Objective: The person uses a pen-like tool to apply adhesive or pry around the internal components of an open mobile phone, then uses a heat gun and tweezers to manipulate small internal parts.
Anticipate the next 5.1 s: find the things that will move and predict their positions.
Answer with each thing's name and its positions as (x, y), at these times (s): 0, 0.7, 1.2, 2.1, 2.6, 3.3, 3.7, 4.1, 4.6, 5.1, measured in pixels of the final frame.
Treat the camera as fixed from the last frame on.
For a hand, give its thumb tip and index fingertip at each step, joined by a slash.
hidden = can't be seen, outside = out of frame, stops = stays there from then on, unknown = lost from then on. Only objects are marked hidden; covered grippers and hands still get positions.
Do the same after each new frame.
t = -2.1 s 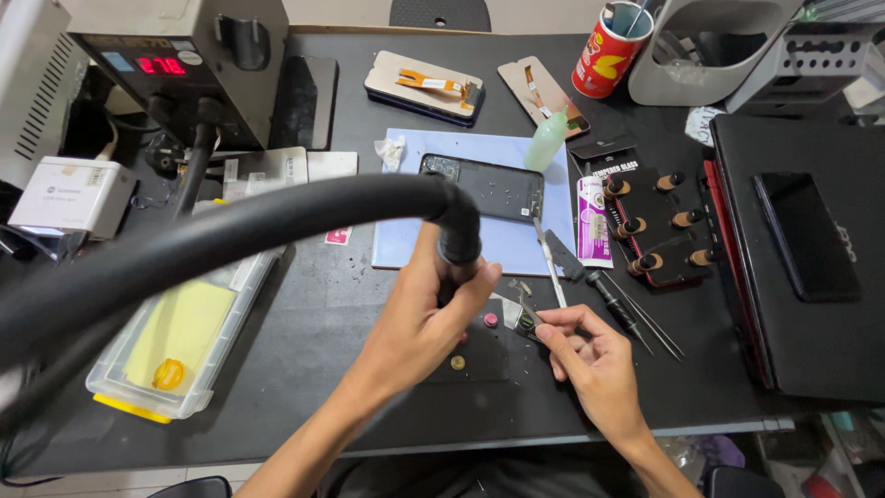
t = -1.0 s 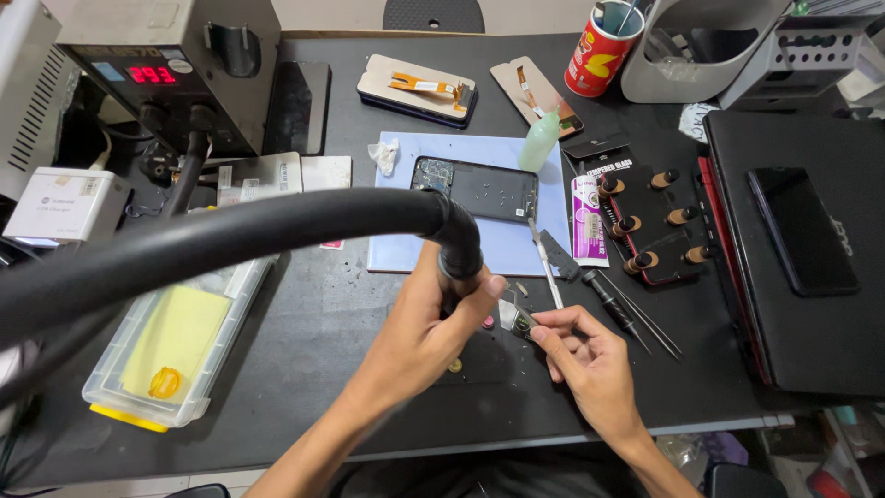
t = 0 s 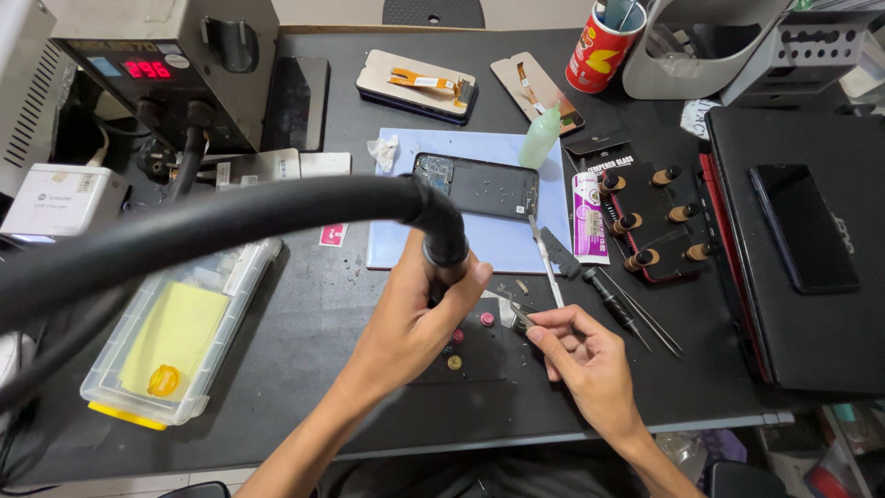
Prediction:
curved metal tweezers: (528, 320) (526, 328) (501, 354) (501, 355) (503, 352) (503, 350) (516, 342) (510, 346) (504, 351) (504, 352)
right hand: (534, 334)/(530, 323) (532, 345)/(526, 328) (502, 358)/(492, 345) (504, 359)/(495, 348) (509, 357)/(500, 350) (510, 354)/(499, 348) (519, 348)/(507, 335) (517, 350)/(506, 339) (510, 357)/(504, 351) (506, 357)/(500, 350)

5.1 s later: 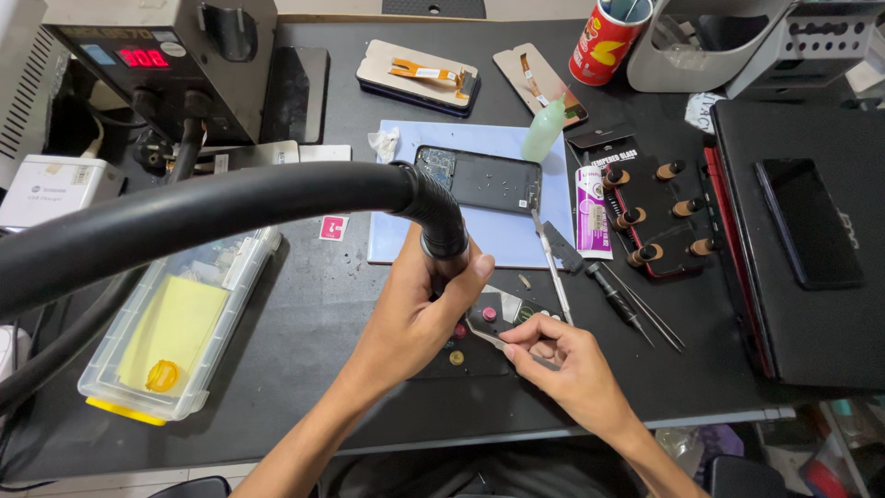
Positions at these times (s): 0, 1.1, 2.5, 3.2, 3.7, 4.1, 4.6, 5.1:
black hot air gun with hose: (445, 252) (434, 246) (407, 231) (367, 212) (371, 217) (377, 217) (428, 239) (429, 243)
curved metal tweezers: (507, 347) (505, 348) (512, 324) (470, 293) (463, 297) (498, 309) (508, 352) (494, 357)
left hand: (486, 264)/(466, 264) (476, 257)/(459, 246) (449, 236)/(435, 230) (414, 213)/(403, 208) (414, 217)/(406, 211) (420, 219)/(409, 210) (471, 248)/(450, 243) (471, 248)/(456, 247)
right hand: (510, 352)/(504, 345) (509, 347)/(502, 348) (524, 337)/(518, 314) (512, 306)/(474, 283) (502, 310)/(467, 289) (507, 325)/(502, 304) (512, 357)/(506, 350) (499, 364)/(497, 366)

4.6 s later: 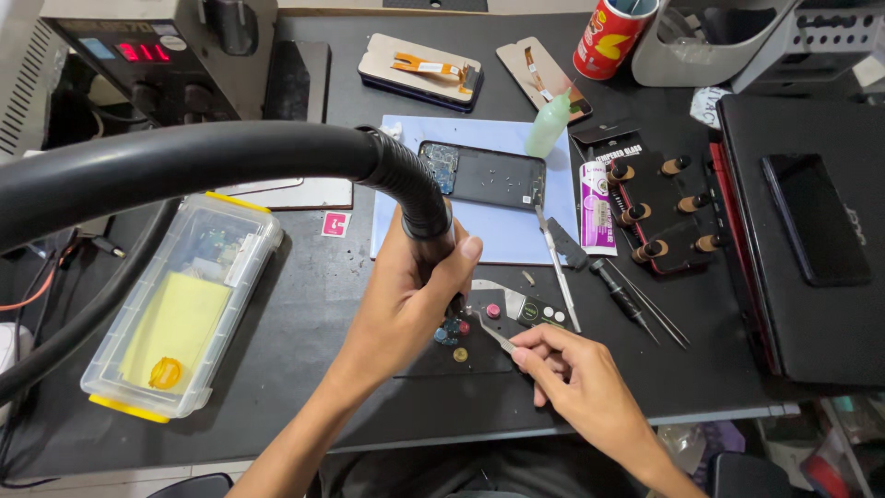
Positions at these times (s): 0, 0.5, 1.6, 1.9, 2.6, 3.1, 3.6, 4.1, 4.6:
right hand: (516, 354)/(509, 347) (503, 361)/(501, 363) (502, 363)/(504, 369) (506, 361)/(504, 367) (508, 358)/(505, 366) (512, 357)/(517, 347) stops

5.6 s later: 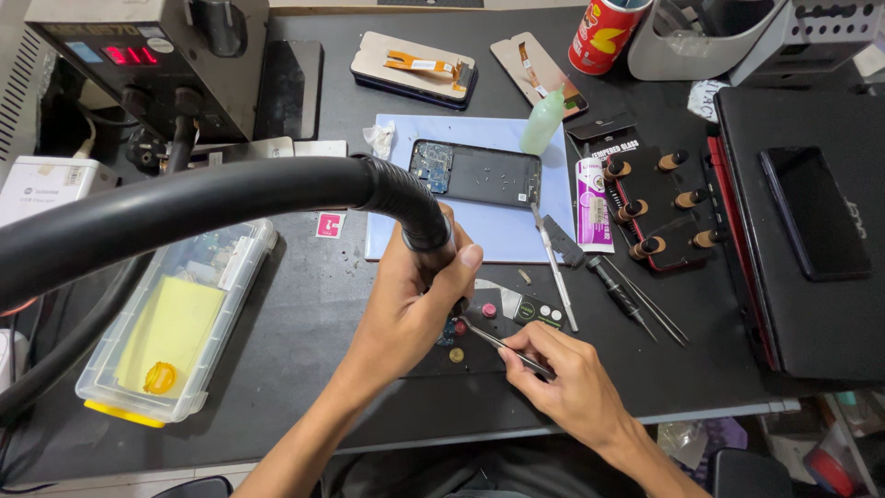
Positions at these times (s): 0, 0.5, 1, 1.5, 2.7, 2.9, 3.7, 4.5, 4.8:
black hot air gun with hose: (430, 245) (432, 245) (434, 246) (396, 241) (198, 44) stops
curved metal tweezers: (509, 351) (511, 351) (511, 351) (502, 347) (510, 329) (512, 331) stops
left hand: (474, 252)/(457, 250) (475, 253)/(459, 248) (477, 252)/(462, 252) (392, 215)/(387, 179) (218, 115)/(241, 92) (213, 134)/(257, 102) (258, 145)/(224, 112) (321, 182)/(276, 118) (333, 172)/(284, 113)
right hand: (505, 358)/(511, 348) (506, 358)/(512, 348) (508, 360)/(514, 350) (500, 356)/(509, 346) (507, 335)/(511, 324) (510, 337)/(512, 327) (509, 339)/(513, 332) stops

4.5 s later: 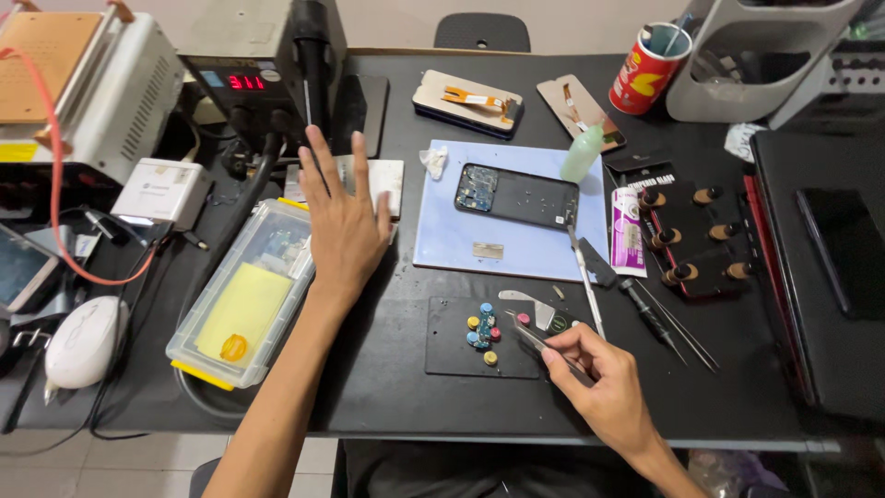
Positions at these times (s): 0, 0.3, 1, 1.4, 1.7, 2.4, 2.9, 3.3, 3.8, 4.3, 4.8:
curved metal tweezers: (550, 351) (553, 351) (542, 366) stops
left hand: (383, 193)/(354, 134) (396, 185)/(361, 131) (449, 294)/(450, 263) (454, 301)/(457, 268) stops
right hand: (547, 356)/(551, 353) (549, 356)/(552, 352) (539, 372)/(547, 361) stops

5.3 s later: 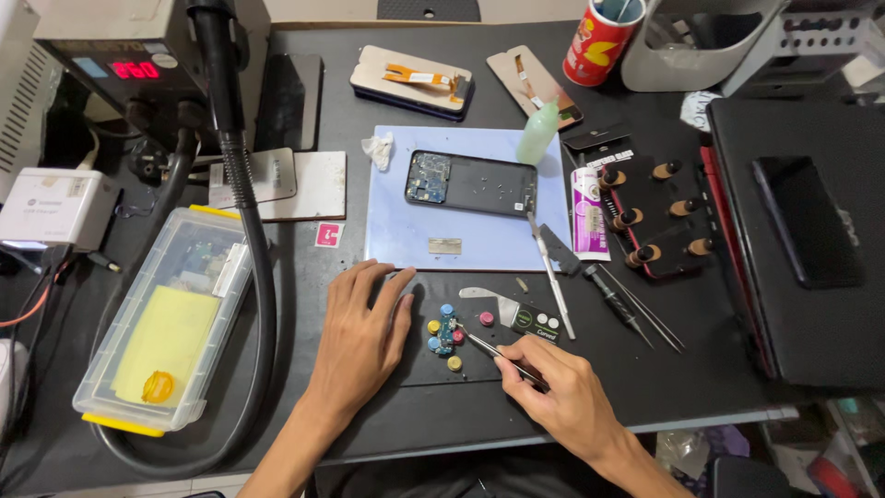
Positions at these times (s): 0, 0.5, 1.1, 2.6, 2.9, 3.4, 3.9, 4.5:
curved metal tweezers: (503, 360) (521, 347) (593, 329) hidden hidden hidden hidden hidden
black holder plate with colored magnets and small circuit board: (451, 342) (451, 342) (451, 342) (432, 312) (375, 206) (299, 160) (298, 155) (265, 190)
left hand: (407, 303)/(408, 270) (407, 304)/(409, 267) (411, 306)/(404, 265) (361, 313)/(331, 274) (369, 323)/(337, 280) (381, 335)/(351, 288) (372, 336)/(352, 293) (345, 322)/(336, 295)
right hand: (500, 368)/(504, 354) (523, 358)/(533, 348) (579, 338)/(598, 315) (478, 364)/(479, 264) (407, 276)/(429, 185) (316, 214)/(360, 167) (296, 215)/(356, 169) (452, 331)/(453, 313)

